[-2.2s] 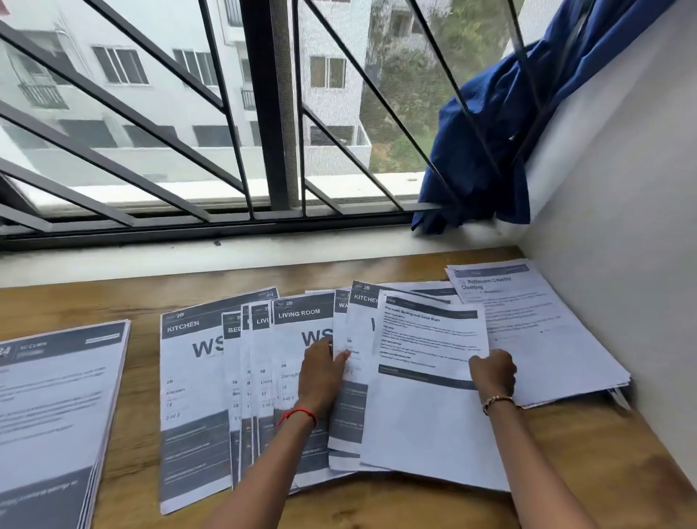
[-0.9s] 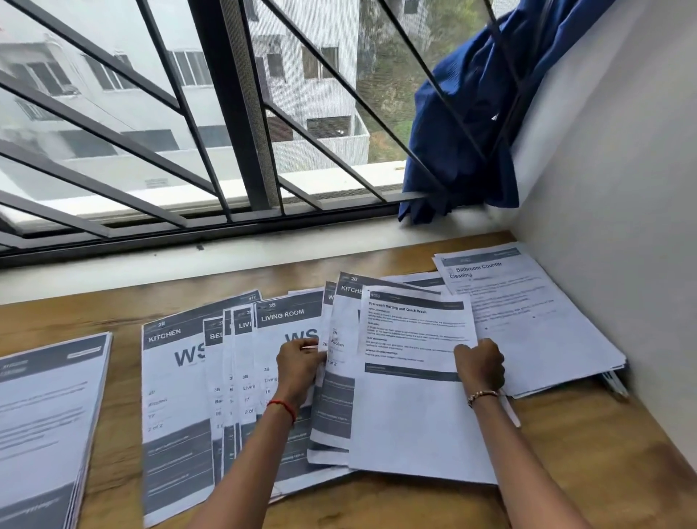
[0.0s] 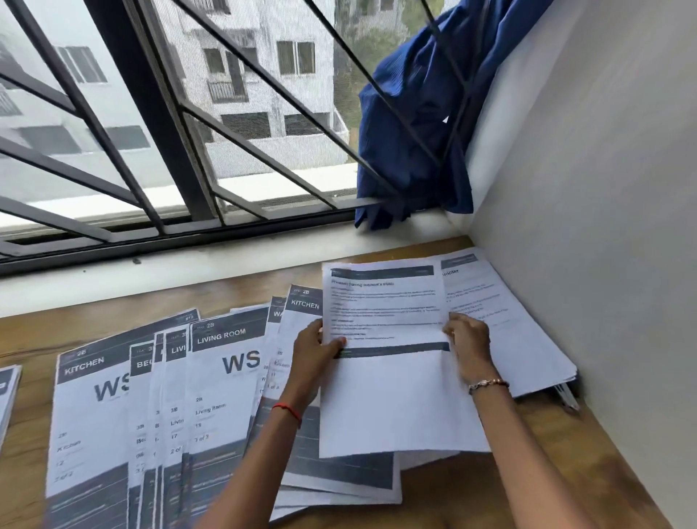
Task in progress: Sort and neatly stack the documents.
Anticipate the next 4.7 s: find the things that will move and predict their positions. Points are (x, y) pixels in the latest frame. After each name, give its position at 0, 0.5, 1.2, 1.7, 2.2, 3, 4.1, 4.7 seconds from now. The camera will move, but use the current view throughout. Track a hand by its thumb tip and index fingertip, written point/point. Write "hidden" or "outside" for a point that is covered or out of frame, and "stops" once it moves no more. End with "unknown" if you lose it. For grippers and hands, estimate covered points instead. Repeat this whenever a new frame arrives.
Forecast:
pre-wash sorting instruction sheet: (394, 358) (358, 350) (359, 353) (364, 353) (363, 355) (419, 333) hidden hidden
Bathroom Counter Cleaning sheet stack: (503, 322) (503, 322) (484, 324) (483, 325) (482, 325) (473, 287) (483, 324) (483, 326)
left hand: (343, 341)/(340, 326) (311, 335)/(311, 317) (310, 337)/(312, 319) (313, 337)/(313, 319) (313, 341)/(315, 322) (374, 313)/(372, 297) (421, 310)/(428, 301) (298, 337)/(294, 320)
right hand: (447, 331)/(443, 326) (408, 329)/(427, 306) (429, 321)/(433, 330) (424, 333)/(429, 338) (425, 339)/(429, 342) (469, 275)/(470, 292) (411, 324)/(424, 295) (422, 334)/(419, 298)

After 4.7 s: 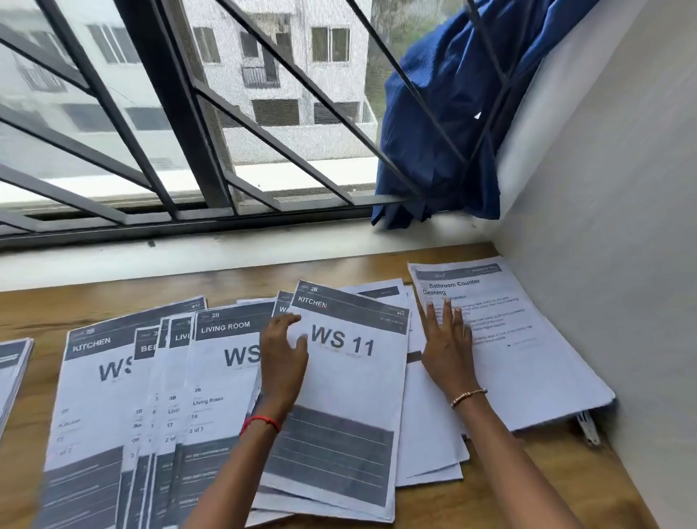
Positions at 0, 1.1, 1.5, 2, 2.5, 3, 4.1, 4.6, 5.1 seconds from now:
Kitchen WS 11 sheet: (338, 393) (324, 425) (351, 447) (274, 482) (216, 445) (166, 430) (87, 458) hidden hidden
Washroom WS 10 sheet: (280, 305) (188, 473) (217, 449) (157, 491) outside outside hidden hidden hidden
Living Room WS 18 sheet and its stack: (223, 401) hidden hidden hidden (327, 440) (292, 405) (227, 410) (191, 425) (180, 427)
fanned bunch of WS room sheets: (156, 409) (156, 409) (156, 409) (156, 409) (156, 409) (156, 409) (156, 409) (156, 409) (245, 457)
left hand: (301, 336)/(299, 318) (207, 382)/(205, 385) (187, 400)/(182, 377) (209, 392)/(196, 377) (183, 402)/(195, 376) (118, 402)/(131, 373) (90, 374)/(126, 366) (124, 404)/(135, 372) (110, 406)/(125, 374)
right hand: (432, 344)/(432, 305) (411, 364)/(396, 367) (428, 383)/(434, 384) (362, 384)/(347, 382) (306, 365)/(317, 369) (304, 359)/(320, 353) (297, 352)/(291, 361) (254, 363)/(272, 353) (290, 375)/(285, 367)

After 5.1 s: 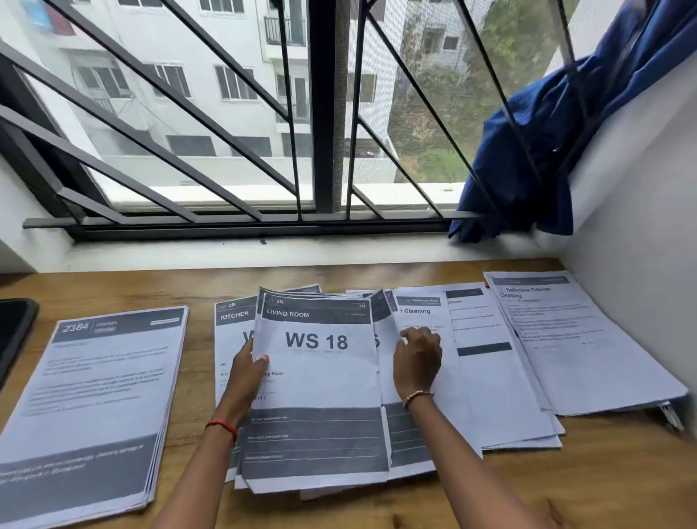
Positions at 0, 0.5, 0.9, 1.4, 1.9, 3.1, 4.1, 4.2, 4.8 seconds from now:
Living Room WS 18 sheet and its stack: (316, 384) (316, 386) (317, 384) (338, 382) (346, 374) (319, 337) (333, 323) (334, 327) (254, 389)
fanned bunch of WS room sheets: (396, 398) (397, 409) (397, 403) (353, 483) (353, 477) hidden hidden hidden hidden
left hand: (264, 360)/(270, 338) (264, 362)/(270, 340) (265, 359)/(270, 336) (290, 356)/(274, 337) (284, 356)/(276, 339) (276, 326)/(265, 303) (305, 334)/(286, 314) (301, 331)/(282, 312) (207, 383)/(199, 376)
right hand: (402, 350)/(398, 343) (388, 358)/(387, 352) (397, 340)/(400, 335) (366, 336)/(378, 336) (388, 348)/(398, 337) (360, 313)/(361, 300) (363, 326)/(370, 317) (366, 323)/(372, 313) (289, 376)/(293, 358)

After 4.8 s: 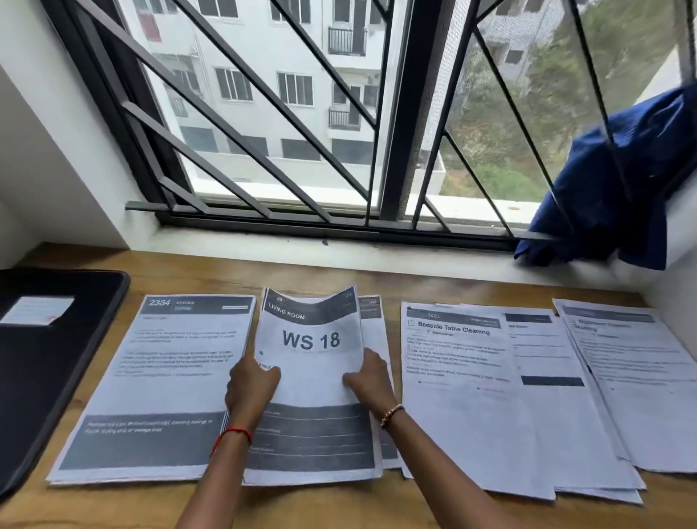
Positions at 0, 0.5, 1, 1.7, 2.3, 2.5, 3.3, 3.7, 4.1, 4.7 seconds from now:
Living Room WS 18 sheet and its stack: (313, 384) (315, 385) (336, 378) (329, 287) (328, 310) (319, 364) (314, 379) stops
Bedside Table Cleaning sheet: (466, 393) (466, 393) (466, 393) (466, 393) (466, 393) (466, 393) (450, 394) (496, 389) (513, 394) (525, 406)
tray delivery instruction sheet stack: (561, 398) (561, 398) (561, 398) (561, 398) (561, 398) (561, 398) (561, 398) (526, 404) (458, 411) (467, 396)
left hand: (271, 372)/(262, 363) (271, 374)/(264, 351) (285, 360)/(283, 356) (287, 284)/(285, 270) (293, 308)/(294, 303) (294, 351)/(288, 344) (429, 371)/(430, 372) (456, 376)/(468, 362) (480, 369)/(480, 366) (467, 367)/(464, 359)
right hand: (347, 376)/(351, 359) (347, 374)/(354, 359) (367, 358)/(390, 341) (362, 291)/(374, 278) (357, 316)/(362, 311) (349, 359)/(352, 347) (483, 373)/(528, 369) (560, 379)/(561, 371) (575, 380)/(580, 375) (595, 376)/(594, 379)

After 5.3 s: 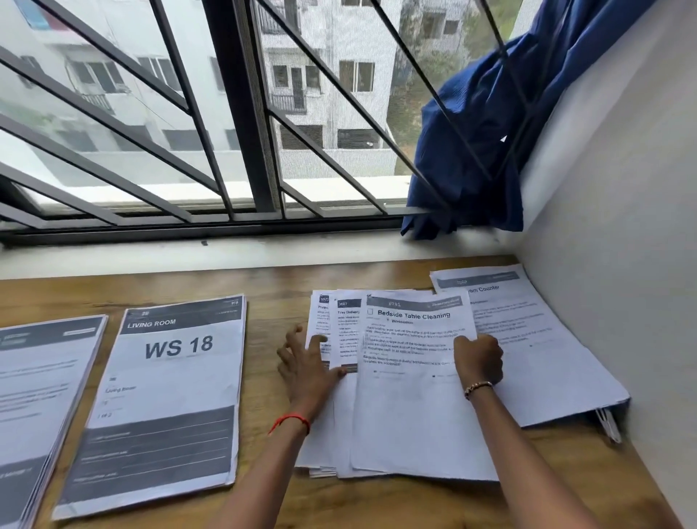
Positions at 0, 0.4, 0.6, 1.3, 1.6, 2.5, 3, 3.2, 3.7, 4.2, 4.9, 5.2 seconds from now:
Bedside Table Cleaning sheet: (420, 380) (421, 385) (420, 386) (445, 376) (504, 343) (522, 340) stops
tray delivery instruction sheet stack: (340, 393) (341, 394) (340, 395) (362, 391) (402, 388) (406, 387) (405, 385) (401, 384) (387, 378) (401, 378) (401, 373) (388, 389)
left hand: (350, 365)/(326, 337) (349, 364)/(334, 345) (350, 366)/(333, 346) (339, 353)/(339, 355) (336, 353)/(336, 355) (352, 355)/(356, 351) (351, 348)/(338, 331) (352, 355)/(372, 341) (333, 329)/(332, 321) (319, 337)/(317, 339) (364, 337)/(358, 320) (338, 341)/(318, 340)
right hand: (461, 344)/(466, 344) (458, 351)/(465, 347) (458, 352)/(464, 349) (489, 339)/(487, 344) (545, 309)/(552, 292) (431, 332)/(440, 321) (423, 339)/(434, 325) (421, 339)/(438, 309) (424, 322)/(428, 311) (442, 325)/(443, 309) (423, 318)/(430, 309) (419, 328)/(424, 326)

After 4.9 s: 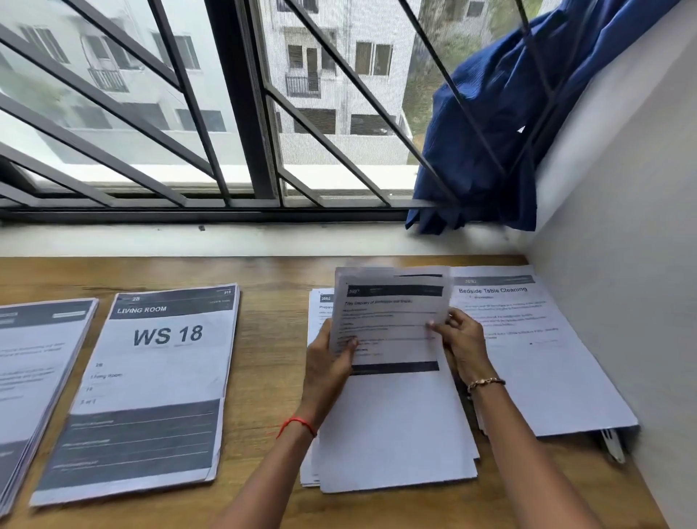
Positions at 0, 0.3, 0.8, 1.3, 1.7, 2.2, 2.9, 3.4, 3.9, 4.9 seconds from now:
Bedside Table Cleaning sheet: (527, 347) (527, 347) (527, 347) (527, 347) (527, 347) (527, 347) (527, 347) (519, 349) (509, 352) (439, 364)
tray delivery instruction sheet stack: (394, 376) (381, 390) (367, 365) (367, 293) (355, 296) (352, 358) (357, 365) stops
left hand: (358, 337)/(352, 318) (331, 338)/(311, 336) (320, 315)/(319, 302) (316, 276)/(291, 256) (299, 291)/(292, 279) (296, 341)/(281, 302) (316, 346)/(293, 322) (451, 328)/(454, 335) (452, 332)/(460, 325) (389, 328)/(396, 332)
right hand: (422, 319)/(430, 309) (418, 329)/(423, 327) (392, 316)/(407, 308) (397, 281)/(411, 267) (390, 291)/(396, 287) (384, 331)/(401, 309) (413, 325)/(420, 330) (537, 314)/(562, 324) (513, 326)/(540, 334) (481, 328)/(476, 324)

